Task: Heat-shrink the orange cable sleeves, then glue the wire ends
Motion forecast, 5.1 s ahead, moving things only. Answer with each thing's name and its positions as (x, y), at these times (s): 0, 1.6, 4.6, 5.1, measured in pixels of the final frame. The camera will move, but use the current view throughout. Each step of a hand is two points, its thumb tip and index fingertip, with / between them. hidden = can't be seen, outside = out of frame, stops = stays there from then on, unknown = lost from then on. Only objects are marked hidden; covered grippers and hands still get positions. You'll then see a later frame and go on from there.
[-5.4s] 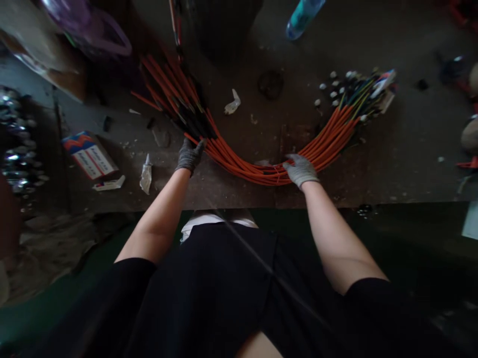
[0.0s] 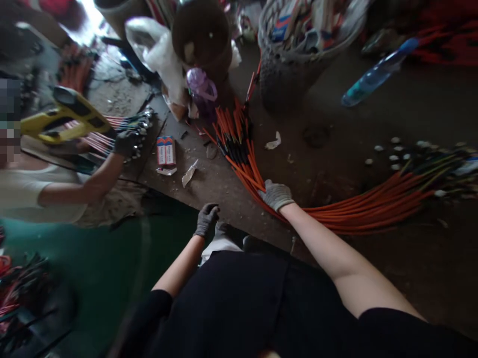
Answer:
large bundle of orange cables: (314, 217) (277, 202) stops
small bunch of orange cables: hidden (267, 246) (271, 226) (292, 244)
left hand: (220, 205)/(216, 204) (236, 196)/(239, 178) (285, 238)/(282, 228) (311, 259)/(302, 250)
right hand: (260, 190)/(265, 185) (321, 242)/(333, 241) (357, 259)/(350, 249) (419, 255)/(396, 249)

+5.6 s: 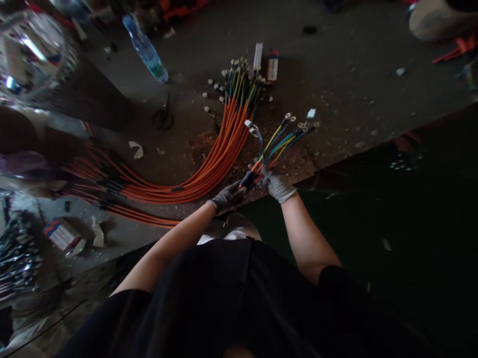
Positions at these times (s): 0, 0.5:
left hand: (251, 189)/(248, 187) (245, 199)/(243, 194)
right hand: (262, 160)/(255, 160) (265, 150)/(260, 154)

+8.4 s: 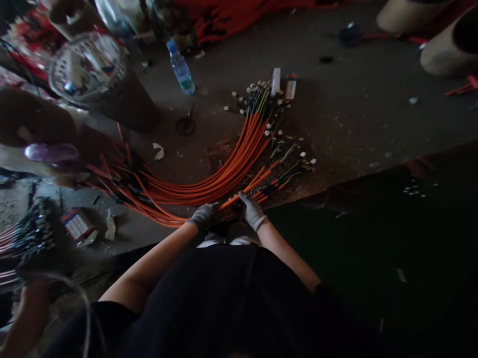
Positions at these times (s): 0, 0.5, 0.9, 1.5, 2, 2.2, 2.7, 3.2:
large bundle of orange cables: (200, 192) (200, 192) (200, 192) (200, 192) (200, 192) (200, 192) (211, 184) (206, 180)
small bunch of orange cables: (200, 218) (206, 219) (202, 218) (226, 219) (211, 222) (207, 222) (208, 224) (204, 223)
left hand: (224, 211)/(222, 208) (225, 213)/(221, 204) (209, 223)/(213, 216) (185, 216)/(180, 209) (154, 193)/(131, 186) (135, 210)/(118, 204) (150, 184)/(149, 187) (131, 195)/(136, 198)
right hand: (242, 188)/(241, 195) (258, 172)/(258, 177) (257, 173)/(260, 186) (241, 180)/(243, 179) (174, 223)/(175, 214) (172, 225)/(173, 214) (183, 199)/(186, 188) (172, 174)/(178, 169)

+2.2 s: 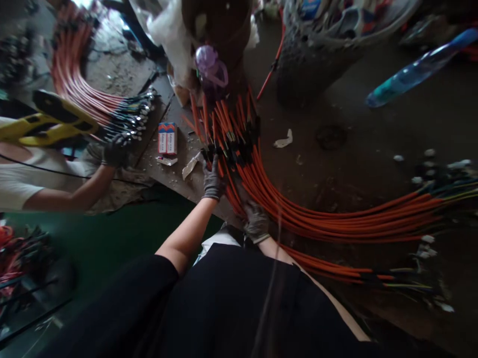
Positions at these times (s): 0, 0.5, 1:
large bundle of orange cables: (306, 223) (320, 223) (332, 224)
small bunch of orange cables: (284, 251) (272, 245) (276, 245)
left hand: (223, 174)/(215, 155) (251, 159)/(241, 157) (231, 158)/(226, 158)
right hand: (239, 213)/(243, 201) (266, 199)/(273, 190) (295, 180)/(300, 179)

